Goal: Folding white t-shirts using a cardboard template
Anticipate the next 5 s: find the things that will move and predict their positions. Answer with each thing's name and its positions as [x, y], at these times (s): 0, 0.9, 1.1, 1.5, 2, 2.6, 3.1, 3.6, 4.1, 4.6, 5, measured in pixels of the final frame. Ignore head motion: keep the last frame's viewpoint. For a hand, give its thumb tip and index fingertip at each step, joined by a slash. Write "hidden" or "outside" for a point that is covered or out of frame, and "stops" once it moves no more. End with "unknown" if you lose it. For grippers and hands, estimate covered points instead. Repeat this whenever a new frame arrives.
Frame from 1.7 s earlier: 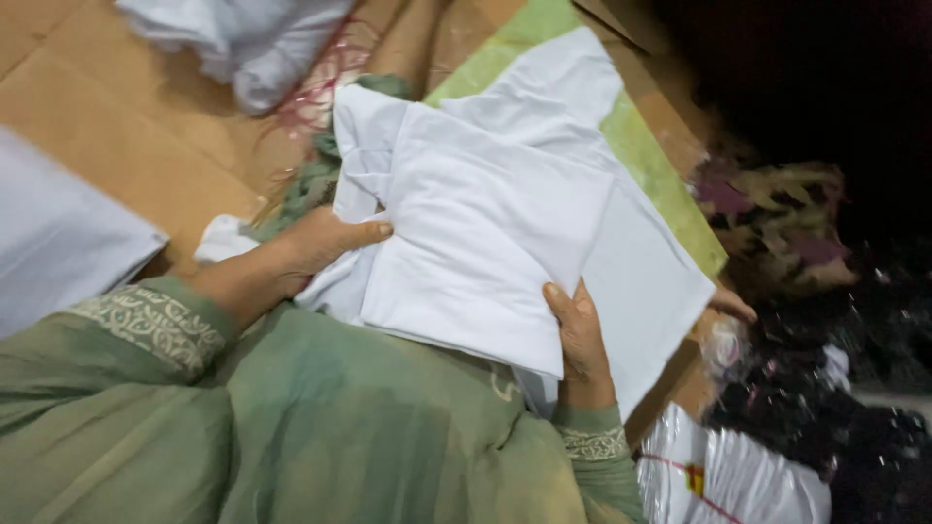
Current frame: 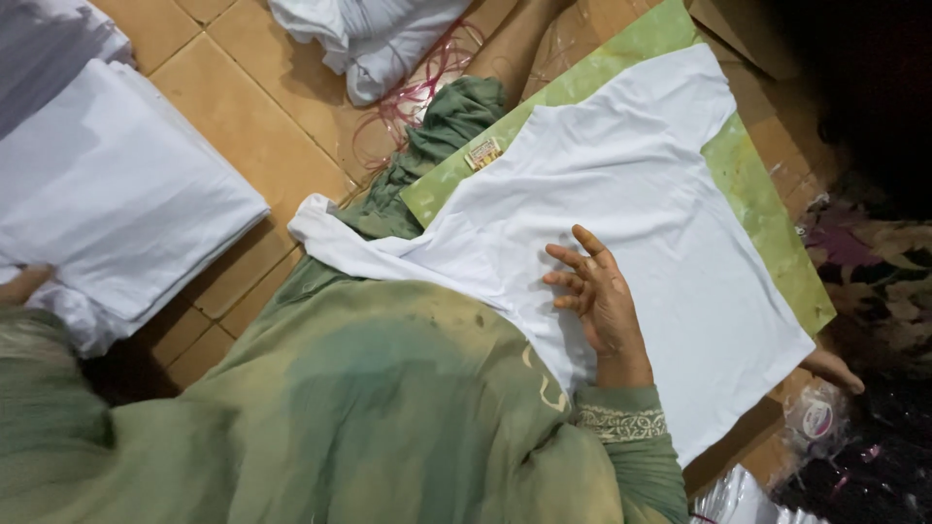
white long-sleeved t-shirt with tag: [619, 218] [619, 218] [619, 218] [611, 218] [641, 231] [612, 260] [615, 257] [605, 257] [585, 252] [585, 229] [585, 229]
brown cardboard template: hidden hidden hidden hidden hidden [652, 487] [666, 495] [630, 505] outside [815, 423] [752, 237]
right hand: [589, 261]/[579, 231] [619, 278]/[653, 253] [551, 267]/[581, 232] [550, 271]/[574, 235] [552, 271]/[578, 236] [671, 485]/[690, 484] [567, 487]/[578, 485] [564, 520]/[569, 523] outside outside [666, 377]/[700, 318]

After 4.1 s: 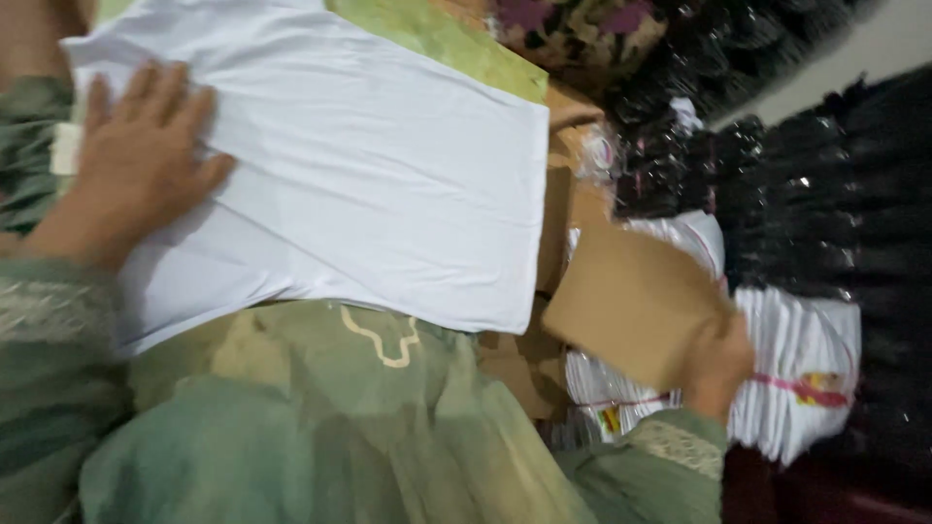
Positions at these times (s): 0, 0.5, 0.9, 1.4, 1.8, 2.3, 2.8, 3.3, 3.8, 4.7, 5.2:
white long-sleeved t-shirt with tag: [320, 175] [283, 158] [283, 158] [283, 158] [183, 180] [259, 260] [253, 258] [458, 162] [482, 152] [463, 161] [468, 167]
brown cardboard template: [638, 303] [569, 166] [312, 66] [343, 153] [349, 140] [286, 133] [281, 130] [315, 146] [285, 131] [261, 105] [312, 110]
left hand: [227, 155]/[205, 86] [198, 152]/[172, 90] [400, 219]/[406, 163] [207, 147]/[227, 117] [119, 188]/[58, 152] [117, 198]/[89, 195] [124, 186]/[91, 153] [228, 217]/[196, 178] [152, 188]/[141, 144] [255, 235]/[238, 176] [256, 273]/[246, 211]
right hand: [716, 322]/[718, 315] [674, 216]/[677, 210] [397, 246]/[388, 170] [475, 187]/[482, 166] [443, 161]/[455, 146] [399, 142]/[404, 127] [393, 142]/[396, 124] [395, 171]/[402, 157] [394, 149]/[400, 131] [291, 183]/[279, 139] [220, 171]/[218, 102]

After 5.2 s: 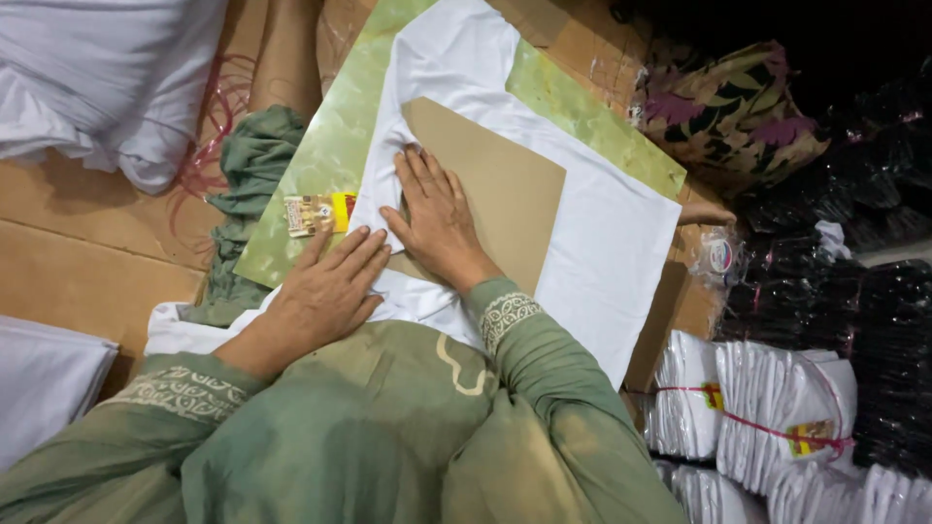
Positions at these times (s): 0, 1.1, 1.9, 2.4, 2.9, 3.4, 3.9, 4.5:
white long-sleeved t-shirt with tag: [590, 255] [593, 260] [574, 261] [585, 265] [571, 261] [542, 250] [544, 254] [529, 262]
brown cardboard template: [488, 196] [501, 205] [479, 214] [474, 217] [441, 253] stops
left hand: [379, 302]/[390, 249] [369, 253]/[384, 215] [409, 33]/[400, 36] [443, 54]/[444, 37] [389, 214]/[385, 192] [354, 182]/[349, 153] [362, 179]/[344, 160] [361, 187]/[362, 157]
right hand: [380, 212]/[397, 157] [384, 208]/[401, 154] [361, 228]/[377, 170] [358, 229]/[375, 170] [436, 231]/[431, 213] [643, 194]/[675, 169] [668, 243]/[671, 240] [581, 215]/[610, 192]

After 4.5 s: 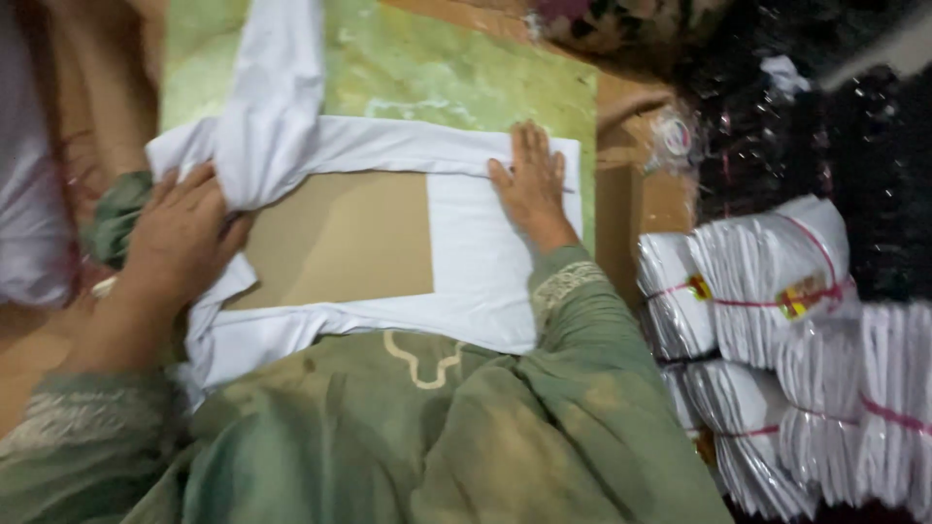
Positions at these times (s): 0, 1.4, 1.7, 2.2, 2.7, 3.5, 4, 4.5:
white long-sleeved t-shirt with tag: [451, 233] [377, 234] [386, 227] [386, 231] [378, 240] [375, 236] [376, 216] [381, 199]
left hand: [245, 225]/[230, 195] [239, 229]/[240, 201] [227, 209]/[247, 193] [204, 207]/[229, 198] [196, 221]/[226, 207] [210, 209]/[231, 198] [210, 179]/[223, 170] [226, 144]/[220, 133]
right hand: [493, 162]/[516, 126] [540, 268]/[540, 256] [576, 236]/[576, 218] [567, 262]/[572, 262] [570, 260]/[579, 241] [572, 238]/[574, 230] [613, 228]/[617, 231] [584, 184]/[597, 167]

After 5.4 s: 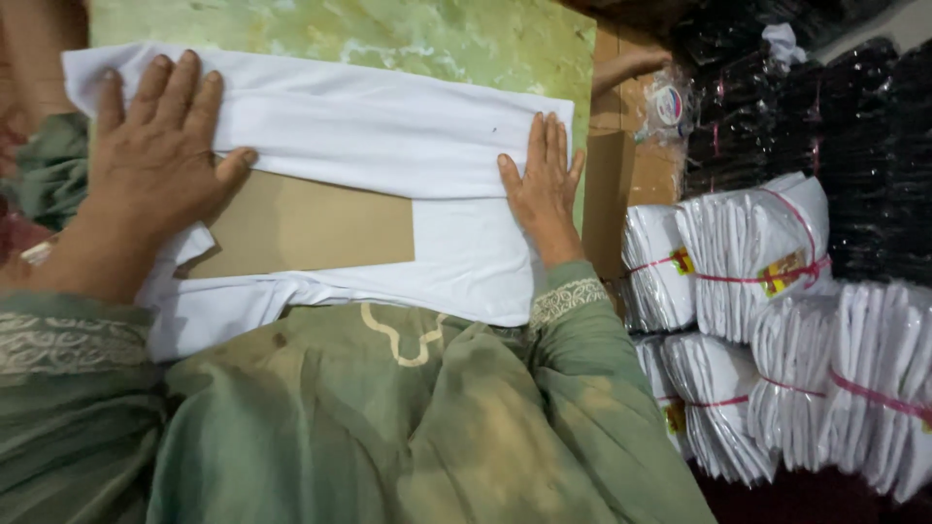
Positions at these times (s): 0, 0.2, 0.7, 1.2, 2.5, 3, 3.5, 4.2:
white long-sleeved t-shirt with tag: [342, 160] [346, 161] [371, 175] [353, 173] [339, 176] [342, 175] [344, 173] [344, 163]
left hand: [253, 154]/[214, 70] [230, 157]/[189, 73] [172, 328]/[137, 322] [127, 306]/[136, 311] [77, 281]/[116, 237] [142, 215]/[172, 163] [164, 141]/[202, 133] [207, 168]/[258, 176]
right hand: [503, 160]/[538, 117] [480, 174]/[503, 128] [275, 255]/[243, 188] [185, 194]/[153, 146] [462, 279]/[437, 244] [591, 213]/[595, 198] [574, 168]/[595, 144] [270, 298]/[251, 276]

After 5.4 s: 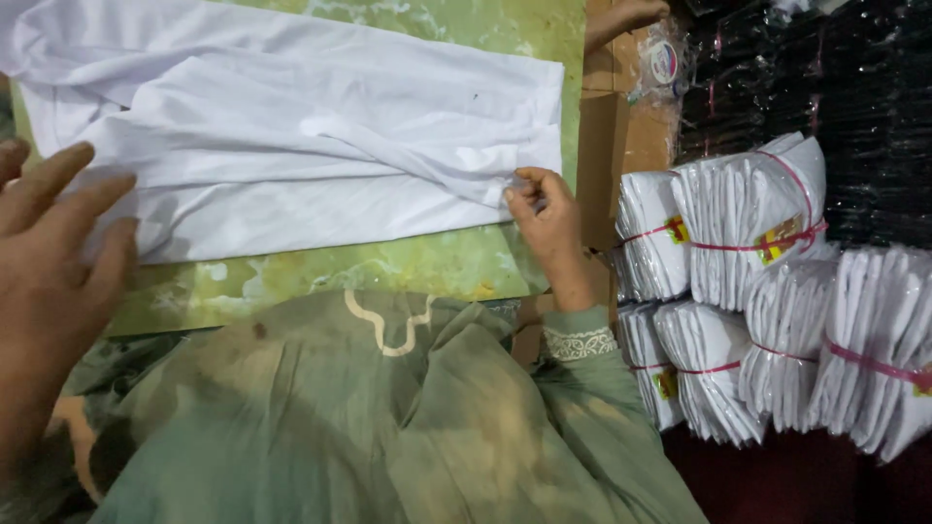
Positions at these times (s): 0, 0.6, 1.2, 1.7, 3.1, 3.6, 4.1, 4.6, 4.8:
white long-sleeved t-shirt with tag: [299, 146] [294, 145] [275, 143] [281, 146] [389, 150] [380, 151] [319, 140] [302, 134] [298, 153]
left hand: [122, 217]/[130, 184] [148, 218]/[145, 176] [201, 235]/[150, 149] [250, 204]/[214, 113] [368, 216]/[352, 137] [347, 210]/[323, 136] [254, 175]/[227, 132] [284, 208]/[234, 111] [310, 163]/[272, 77]
right hand: [510, 192]/[518, 178] [511, 155]/[531, 113] [503, 112]/[525, 67] [459, 135]/[490, 85] [572, 150]/[594, 146] [582, 123]/[602, 101] [282, 137]/[295, 83] [270, 148]/[255, 102] [311, 146]/[313, 74]

